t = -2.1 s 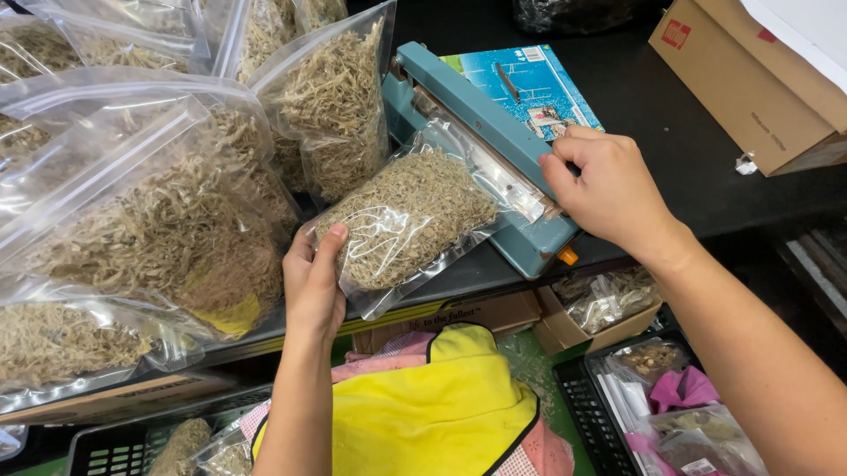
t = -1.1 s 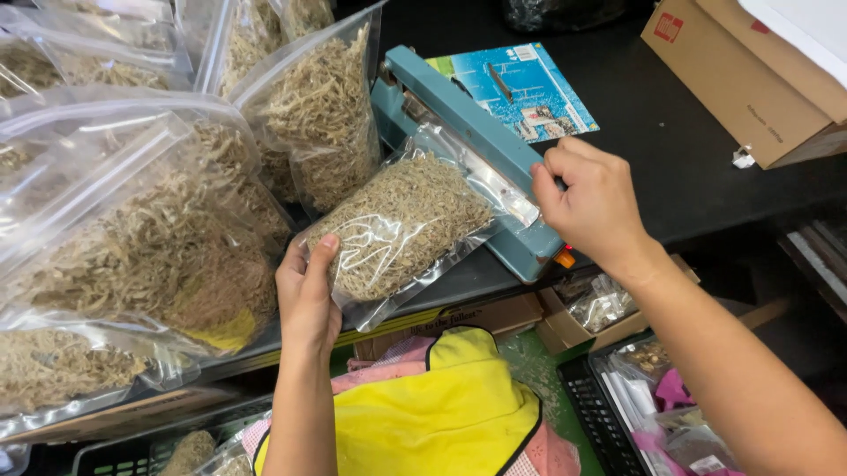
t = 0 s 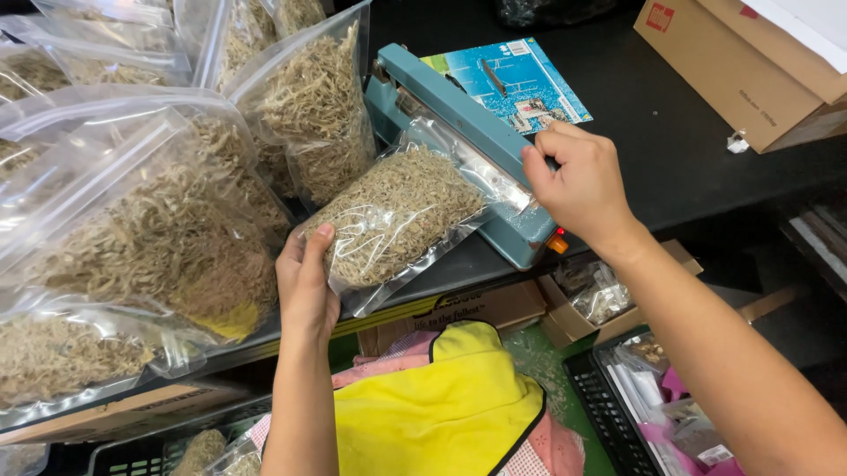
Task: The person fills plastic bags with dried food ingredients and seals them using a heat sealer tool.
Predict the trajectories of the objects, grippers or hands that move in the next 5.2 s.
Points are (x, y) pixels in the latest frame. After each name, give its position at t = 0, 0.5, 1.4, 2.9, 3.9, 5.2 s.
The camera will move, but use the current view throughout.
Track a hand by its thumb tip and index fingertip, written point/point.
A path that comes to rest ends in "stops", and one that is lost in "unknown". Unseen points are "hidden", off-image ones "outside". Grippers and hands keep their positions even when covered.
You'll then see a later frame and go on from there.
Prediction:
clear bag of dried herbs: (396, 214) (431, 289) (767, 158) (828, 303) stops
clear bag of dried herbs: (312, 111) (312, 111) (312, 111) (559, 451) (547, 440) (533, 378)
yellow cloth with black trim: (426, 407) (426, 407) (426, 407) (426, 407) (426, 407) (565, 436)
left hand: (320, 229)/(319, 221) (351, 319)/(322, 277) (671, 319)/(636, 254) (522, 415)/(525, 375) (559, 411)/(553, 407) (505, 343)/(505, 364)
right hand: (529, 147)/(551, 178) (561, 168)/(617, 65) (719, 251)/(722, 204) outside/(576, 418) (563, 423)/(575, 416) (787, 398)/(812, 416)

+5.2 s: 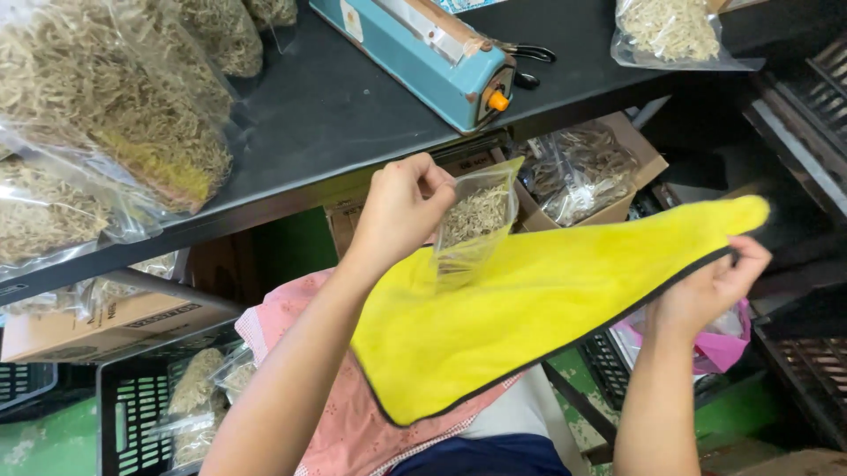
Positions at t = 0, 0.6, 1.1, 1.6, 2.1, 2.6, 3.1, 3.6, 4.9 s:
clear bag of dried herbs: (471, 225) (487, 218) (467, 258) (457, 266) (454, 253) (439, 252) (461, 265) (439, 272) (431, 262)
yellow cloth with black trim: (516, 297) (453, 334) (456, 332) (449, 343) (447, 345) (435, 351) (412, 360) (428, 351) (430, 355)
left hand: (441, 190)/(440, 206) (478, 186)/(475, 196) (473, 237)/(482, 220) (460, 239)/(470, 224) (435, 229)/(440, 207) (418, 215)/(419, 207) (495, 208)/(504, 204) (453, 248)/(462, 226) (395, 231)/(395, 229)
right hand: (708, 233)/(727, 246) (480, 250)/(479, 233) (500, 231)/(492, 207) (479, 237)/(473, 199) (500, 236)/(481, 197) (491, 243)/(456, 204) (447, 334)/(459, 338) (472, 241)/(482, 205) (509, 256)/(479, 238)

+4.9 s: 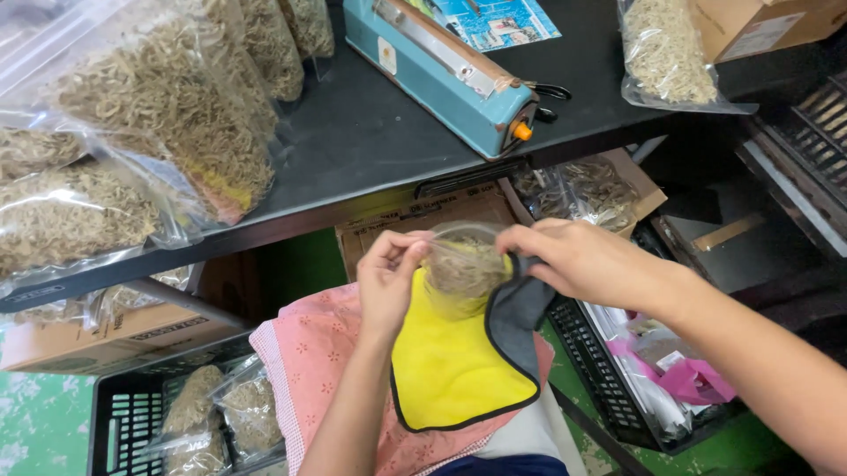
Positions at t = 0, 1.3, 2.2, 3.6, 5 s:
clear bag of dried herbs: (463, 270) (356, 267) (368, 314) (314, 395) (320, 384)
yellow cloth with black trim: (466, 354) (440, 315) (413, 344) (401, 310) (401, 310)
left hand: (426, 241)/(426, 239) (272, 249)/(269, 249) (298, 274)/(295, 277) (343, 390)/(318, 325) (354, 423)/(351, 348)
right hand: (535, 267)/(508, 249) (473, 178)/(460, 179) (528, 291)/(515, 250) (375, 350)/(375, 348) (386, 355)/(382, 352)

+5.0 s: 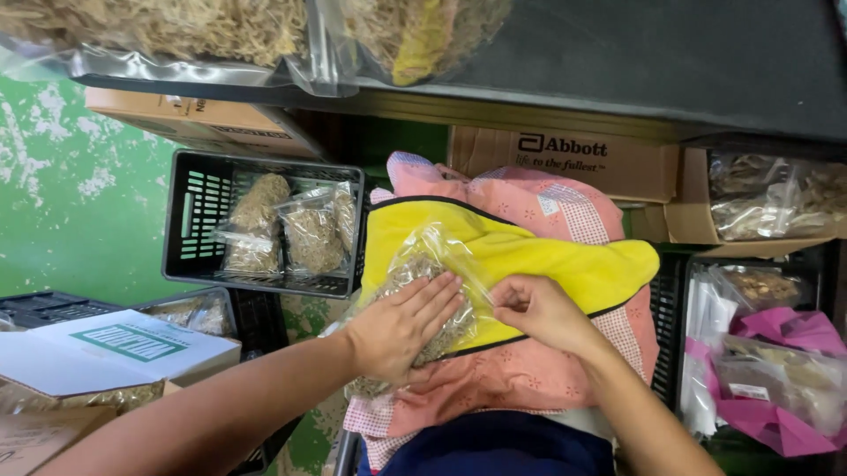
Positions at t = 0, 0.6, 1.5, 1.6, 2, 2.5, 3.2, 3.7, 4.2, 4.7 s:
clear bag of dried herbs: (410, 311) (415, 317) (411, 309) (408, 309) (409, 300) (420, 306) outside outside outside outside
left hand: (433, 366)/(463, 296) (441, 361)/(469, 287) (441, 354)/(460, 280) (440, 352)/(459, 278) (439, 338)/(456, 265) (395, 270)/(388, 223) outside outside outside outside
right hand: (492, 313)/(488, 305) (478, 291)/(477, 281) (427, 248)/(438, 244) (419, 241)/(429, 237) (398, 215)/(407, 214) (468, 265)/(467, 267) unknown

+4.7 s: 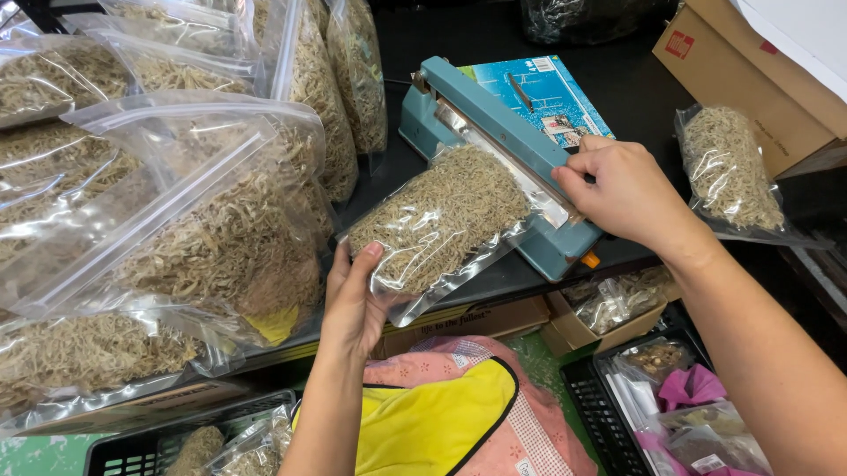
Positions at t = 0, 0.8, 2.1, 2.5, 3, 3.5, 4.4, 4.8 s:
clear bag of dried herbs: (443, 222) (440, 225) (440, 225) (440, 228) (713, 316) (677, 202) (638, 216) (638, 216)
clear bag of dried herbs: (212, 245) (212, 245) (212, 245) (212, 245) (212, 245) (212, 245) (212, 245) (341, 328)
teal heat sealer: (500, 161) (498, 162) (497, 164) (510, 164) (507, 182) stops
left hand: (373, 250)/(351, 238) (376, 254)/(358, 237) (371, 257)/(350, 239) (369, 273)/(338, 253) (573, 374)/(539, 293) (706, 280)/(663, 237) (247, 325)/(92, 321) (338, 419)/(252, 384)
right hand: (563, 171)/(584, 203) (560, 169)/(584, 200) (579, 156)/(582, 200) (596, 120)/(589, 140) (818, 301)/(808, 285) (709, 255)/(693, 251) (264, 322)/(308, 219) (326, 431)/(398, 273)

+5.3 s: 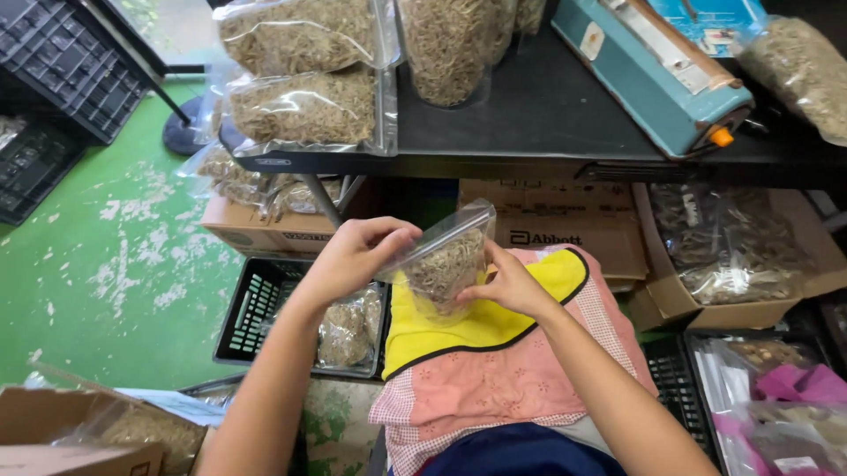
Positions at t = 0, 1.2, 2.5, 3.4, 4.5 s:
clear bag of dried herbs: (445, 264) (419, 261) (432, 228) (442, 242) (434, 255)
yellow cloth with black trim: (476, 317) (476, 317) (476, 317) (522, 292) (437, 305)
left hand: (409, 235)/(422, 236) (394, 206)/(390, 216) (403, 200)/(402, 212) (410, 207)/(405, 219) (425, 238)/(427, 227)
right hand: (454, 298)/(459, 246) (439, 270)/(453, 254) (480, 261)/(496, 234) (705, 232)/(681, 237) (429, 235)/(416, 198)

